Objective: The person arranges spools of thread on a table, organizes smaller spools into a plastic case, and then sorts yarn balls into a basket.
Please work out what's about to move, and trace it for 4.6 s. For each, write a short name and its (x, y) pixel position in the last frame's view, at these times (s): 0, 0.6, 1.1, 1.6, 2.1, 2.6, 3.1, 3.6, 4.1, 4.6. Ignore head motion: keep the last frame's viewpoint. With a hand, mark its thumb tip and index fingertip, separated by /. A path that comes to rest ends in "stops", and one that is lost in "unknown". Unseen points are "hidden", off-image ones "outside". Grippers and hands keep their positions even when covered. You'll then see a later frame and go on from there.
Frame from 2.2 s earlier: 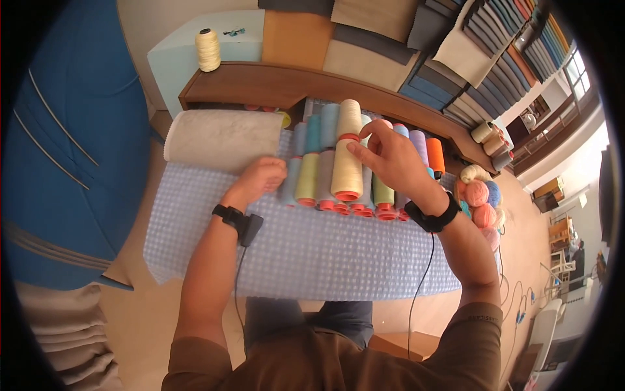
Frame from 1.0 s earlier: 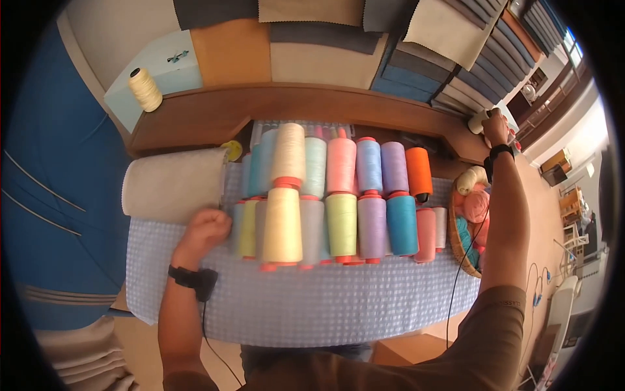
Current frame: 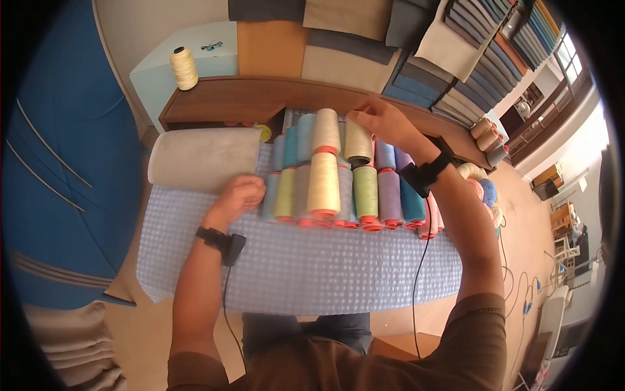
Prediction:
large peach thread spool: (480, 128) (480, 128) (480, 128) (479, 135) (372, 200) (363, 195) stops
left hand: (261, 190)/(246, 194) (259, 191)/(249, 194) (257, 193)/(245, 197) (260, 192)/(247, 194) (262, 190)/(249, 193) (262, 191)/(248, 194) (259, 188)/(249, 193) (265, 183)/(252, 192) (267, 177)/(251, 194) (268, 181)/(258, 190)
right hand: (352, 116)/(359, 115) (459, 132)/(461, 134) (493, 143)/(498, 131) (484, 130)/(490, 130) (379, 179)/(387, 171) (369, 229)/(382, 204) (390, 259)/(389, 260) (399, 267)/(394, 274) stops

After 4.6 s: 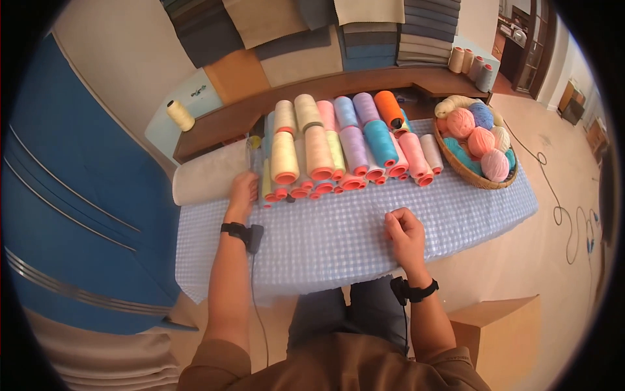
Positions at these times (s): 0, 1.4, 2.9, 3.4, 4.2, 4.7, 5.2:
pink thread spool: (415, 158) (415, 158) (413, 147) (452, 63) (448, 61) (432, 51) (432, 51)
orange thread spool: (389, 109) (389, 109) (389, 109) (389, 109) (389, 109) (387, 107) (404, 61)
right hand: (387, 215)/(388, 224) (384, 217)/(385, 225) (418, 162)/(424, 138) (453, 52)/(458, 57) (449, 71)/(451, 68) (405, 102)/(387, 96) (407, 70)/(405, 57)

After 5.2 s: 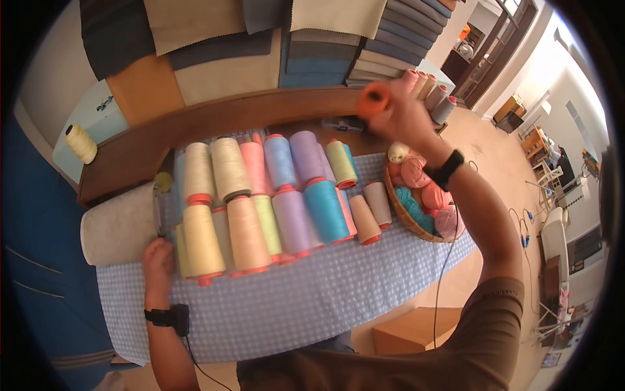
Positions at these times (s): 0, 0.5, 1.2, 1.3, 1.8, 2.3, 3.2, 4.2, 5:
orange thread spool: (374, 101) (397, 88) (393, 84) stops
small tan thread spool: (364, 219) (364, 219) (364, 219) (364, 219) (367, 237) (406, 173) (379, 79) stops
small white thread spool: (378, 204) (378, 204) (378, 204) (378, 204) (378, 204) (378, 204) (378, 204) (377, 234) (407, 199)
right hand: (373, 111)/(374, 92) (391, 86)/(407, 71) (389, 186)/(383, 169) (385, 226)/(376, 204) (369, 250)/(376, 231) (407, 184)/(408, 175) (376, 96)/(378, 96) (378, 254)/(385, 223) (406, 217)/(409, 184)

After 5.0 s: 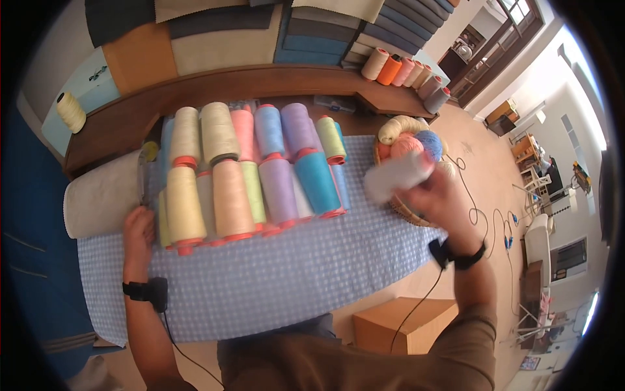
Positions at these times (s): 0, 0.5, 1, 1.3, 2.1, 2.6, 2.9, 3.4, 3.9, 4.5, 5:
small white thread spool: (397, 175) (420, 91) (420, 84) hidden hidden hidden hidden (424, 84) stops
small light green thread spool: (330, 140) (330, 140) (330, 140) (330, 140) (382, 85) (412, 85) stops
small teal thread spool: (341, 136) (341, 136) (341, 136) (341, 136) (341, 136) (341, 136) (341, 136) (333, 143) (386, 81) (400, 81) (403, 78)
right hand: (396, 192)/(401, 160) (415, 87)/(420, 93) (419, 88)/(419, 93) (405, 87)/(404, 88) (382, 86)/(382, 89) (409, 85)/(412, 81) (409, 91)/(408, 92) (336, 136)/(348, 137) (386, 76)/(398, 78) (399, 90)/(403, 89) (380, 137)/(370, 127)

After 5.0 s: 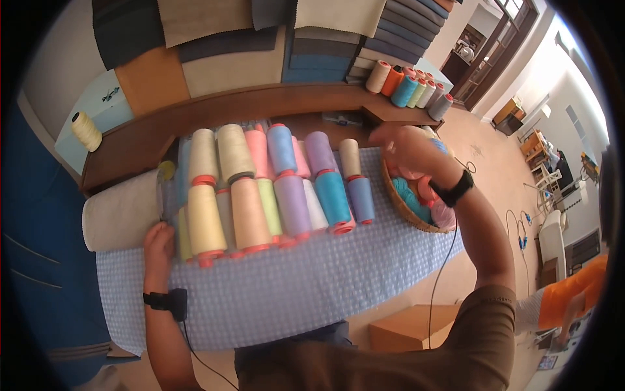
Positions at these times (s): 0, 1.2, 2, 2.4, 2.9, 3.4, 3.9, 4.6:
small blue thread spool: (361, 200) (391, 88) stops
small beige thread spool: (350, 158) (350, 158) (349, 164) (362, 103) (364, 75) stops
large lavender thread spool: (320, 152) (320, 152) (320, 152) (320, 152) (320, 152) (320, 152) (332, 118) (345, 68)
right hand: (386, 150)/(375, 141) (381, 100)/(386, 102) (356, 162)/(348, 157) (364, 115)/(371, 105) (358, 86)/(370, 83) (336, 121)/(333, 110) (334, 132)/(336, 110) (340, 75)/(353, 76)

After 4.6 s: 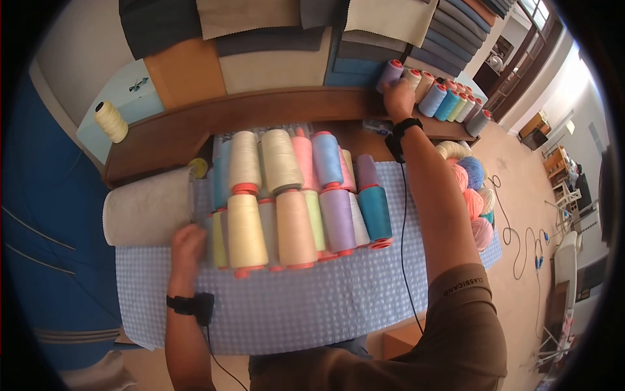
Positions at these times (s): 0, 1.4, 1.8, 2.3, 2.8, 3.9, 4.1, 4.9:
large turquoise thread spool: (375, 214) (394, 109) (372, 74) stops
salmon pink thread spool: hidden (383, 222) (383, 222) (383, 222) (379, 223) (424, 100) (421, 97) (429, 100)
small purple thread spool: (367, 171) (367, 171) (367, 171) (367, 171) (367, 171) (367, 171) (367, 171) (375, 161)
right hand: (384, 83)/(396, 84) (390, 120)/(404, 115) (367, 75)/(384, 82) (369, 100)/(376, 103) (379, 233)/(393, 222) (414, 102)/(431, 108) (413, 101)/(430, 105) (376, 156)/(383, 167)

